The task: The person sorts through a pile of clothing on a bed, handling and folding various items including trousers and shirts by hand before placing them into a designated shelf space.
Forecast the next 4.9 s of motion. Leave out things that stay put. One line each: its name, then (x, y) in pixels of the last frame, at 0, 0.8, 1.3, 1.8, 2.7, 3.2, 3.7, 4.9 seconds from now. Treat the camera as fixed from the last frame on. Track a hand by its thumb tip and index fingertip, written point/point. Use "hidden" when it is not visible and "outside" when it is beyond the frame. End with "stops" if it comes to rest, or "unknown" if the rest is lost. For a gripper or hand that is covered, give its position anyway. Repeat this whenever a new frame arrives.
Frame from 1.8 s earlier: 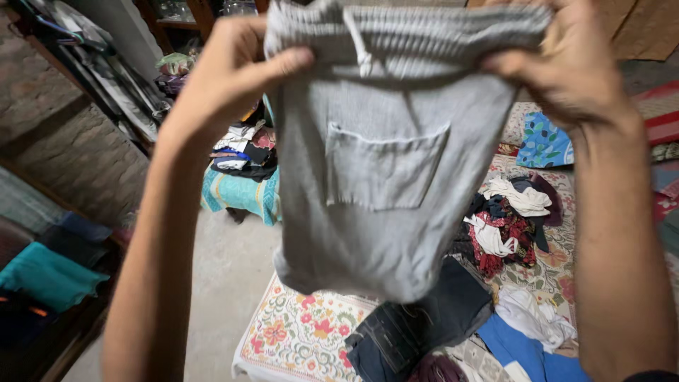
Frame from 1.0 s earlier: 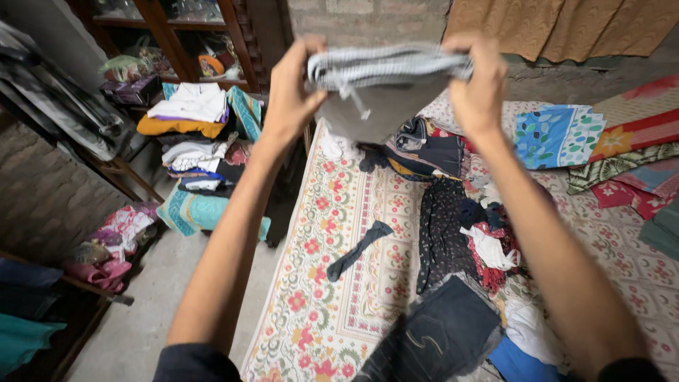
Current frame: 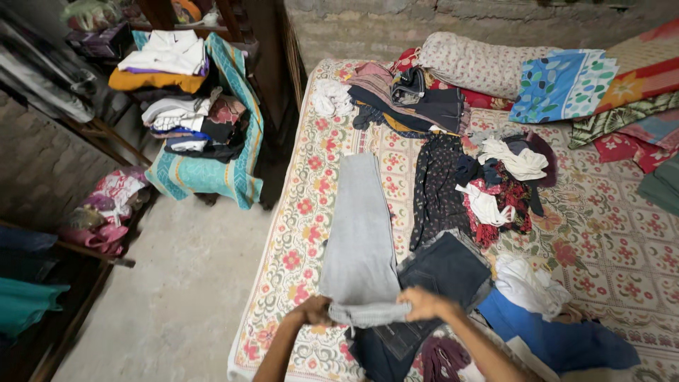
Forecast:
light grey sweatpants: (361, 244) (360, 182) (353, 185) (348, 187) (354, 193) (363, 166) (381, 207) outside
left hand: (335, 324)/(332, 304) (339, 231)/(333, 226) (326, 234)/(321, 228) (323, 228)/(323, 231) (325, 247)/(315, 241) (353, 196)/(333, 172) (337, 215)/(327, 195) outside
right hand: (407, 318)/(398, 308) (392, 234)/(394, 227) (388, 238)/(397, 228) (374, 229)/(374, 231) (380, 224)/(396, 217) (389, 135)/(387, 133) (417, 140)/(416, 136) outside

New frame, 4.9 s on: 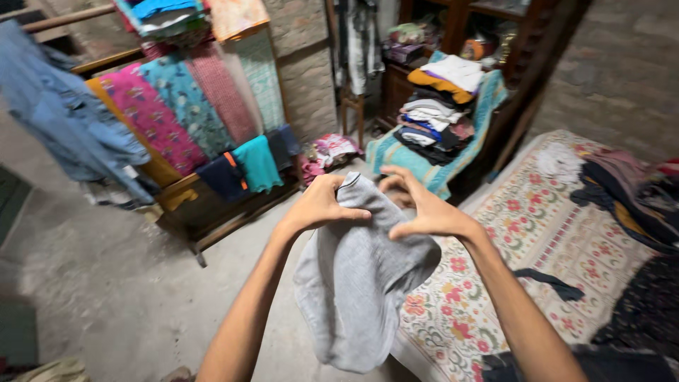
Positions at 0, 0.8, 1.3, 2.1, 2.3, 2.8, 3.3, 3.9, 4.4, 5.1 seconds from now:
light grey sweatpants: (359, 271) (234, 181) (215, 167) (179, 156) (190, 166) (205, 185) (204, 184) stops
left hand: (368, 217)/(364, 193) (191, 180)/(183, 171) (172, 168)/(165, 160) (145, 160)/(143, 160) (150, 173)/(152, 173) (179, 184)/(182, 189) (187, 191)/(176, 193) (176, 188)/(164, 191) (185, 208)/(174, 199) (189, 190)/(184, 185)
right hand: (392, 238)/(382, 171) (280, 133)/(274, 129) (245, 137)/(241, 123) (211, 139)/(214, 141) (230, 168)/(231, 169) (227, 174)/(230, 181) (212, 170)/(218, 170) (220, 162)/(219, 161) (221, 172)/(211, 162) (252, 178)/(254, 179)

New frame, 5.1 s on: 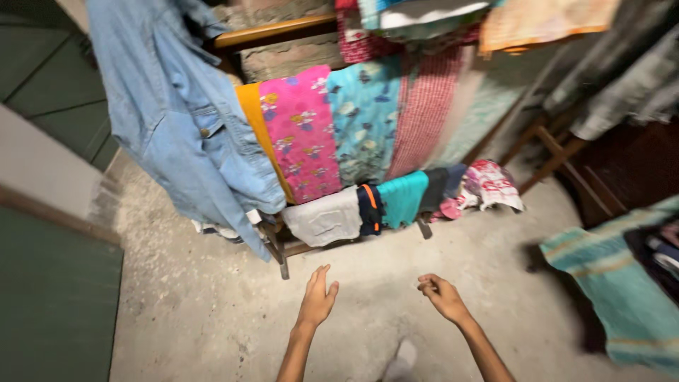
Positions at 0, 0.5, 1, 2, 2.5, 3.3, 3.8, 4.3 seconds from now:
left hand: (335, 286)/(327, 268) (422, 362)/(423, 347) outside outside outside outside outside unknown
right hand: (425, 287)/(422, 281) outside outside outside outside outside outside outside

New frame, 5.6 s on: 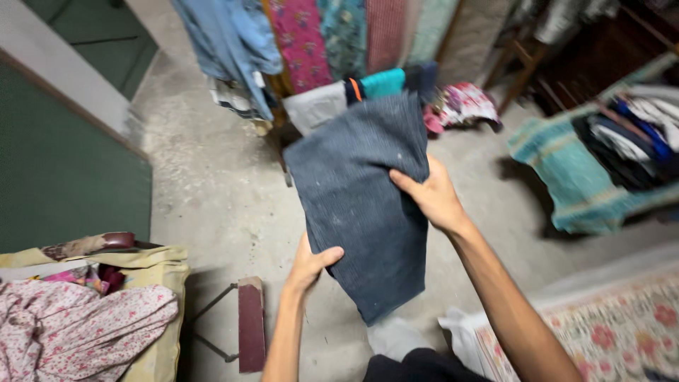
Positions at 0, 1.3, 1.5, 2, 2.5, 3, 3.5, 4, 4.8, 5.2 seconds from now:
dark blue jeans: (363, 202) (302, 106) (300, 89) (301, 94) (300, 96) (302, 99) (300, 92) stops
left hand: (342, 253)/(334, 218) (296, 124)/(298, 125) (291, 101)/(294, 106) (276, 97)/(275, 101) (277, 106)/(273, 108) (279, 111)/(271, 108) (291, 117)/(283, 109) (302, 132)/(298, 127) (304, 145)/(303, 143) (310, 99)/(309, 97)
right hand: (391, 172)/(393, 150) (330, 103)/(329, 108) (323, 83)/(323, 93) (321, 101)/(325, 104) (321, 104)/(321, 105) (325, 108)/(325, 105) (323, 109)/(317, 95) (333, 127)/(332, 120) (364, 182)/(361, 178) (372, 111)/(367, 109)

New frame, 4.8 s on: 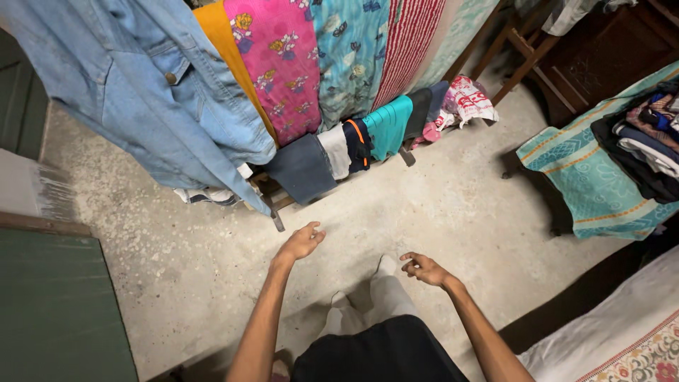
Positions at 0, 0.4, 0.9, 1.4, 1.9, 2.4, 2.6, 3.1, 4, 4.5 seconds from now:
left hand: (323, 233)/(318, 223) (322, 171)/(315, 162) (314, 118)/(309, 111) (309, 115)/(301, 104) (306, 121)/(294, 104) (311, 127)/(302, 108) (319, 139)/(315, 126) (328, 173)/(323, 169) (326, 168)/(322, 160) (387, 230)/(390, 220)
right hand: (408, 269)/(399, 258) (396, 165)/(388, 162) (373, 90)/(373, 89) (360, 113)/(369, 106) (354, 141)/(341, 144) (324, 102)/(322, 100) (321, 106)/(324, 103) (341, 151)/(336, 152) (402, 183)/(388, 174) (456, 265)/(447, 256)

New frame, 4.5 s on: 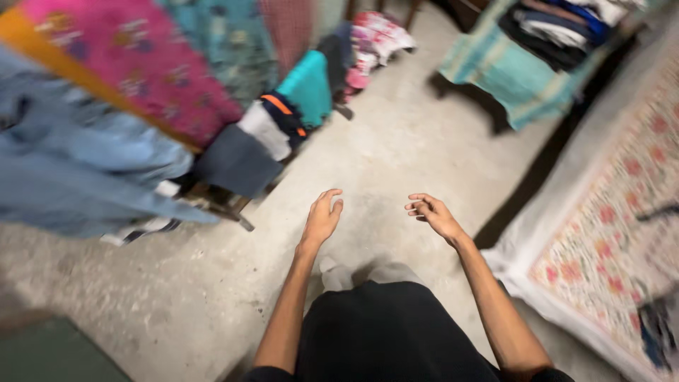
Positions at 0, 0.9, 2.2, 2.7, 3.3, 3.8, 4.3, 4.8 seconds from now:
faded grey jeans: (660, 329) (660, 329) (660, 329) (660, 329) outside outside outside outside
left hand: (339, 202)/(339, 191) (646, 315)/(642, 313) outside outside outside outside outside outside
right hand: (419, 204)/(409, 199) outside outside outside outside outside outside outside

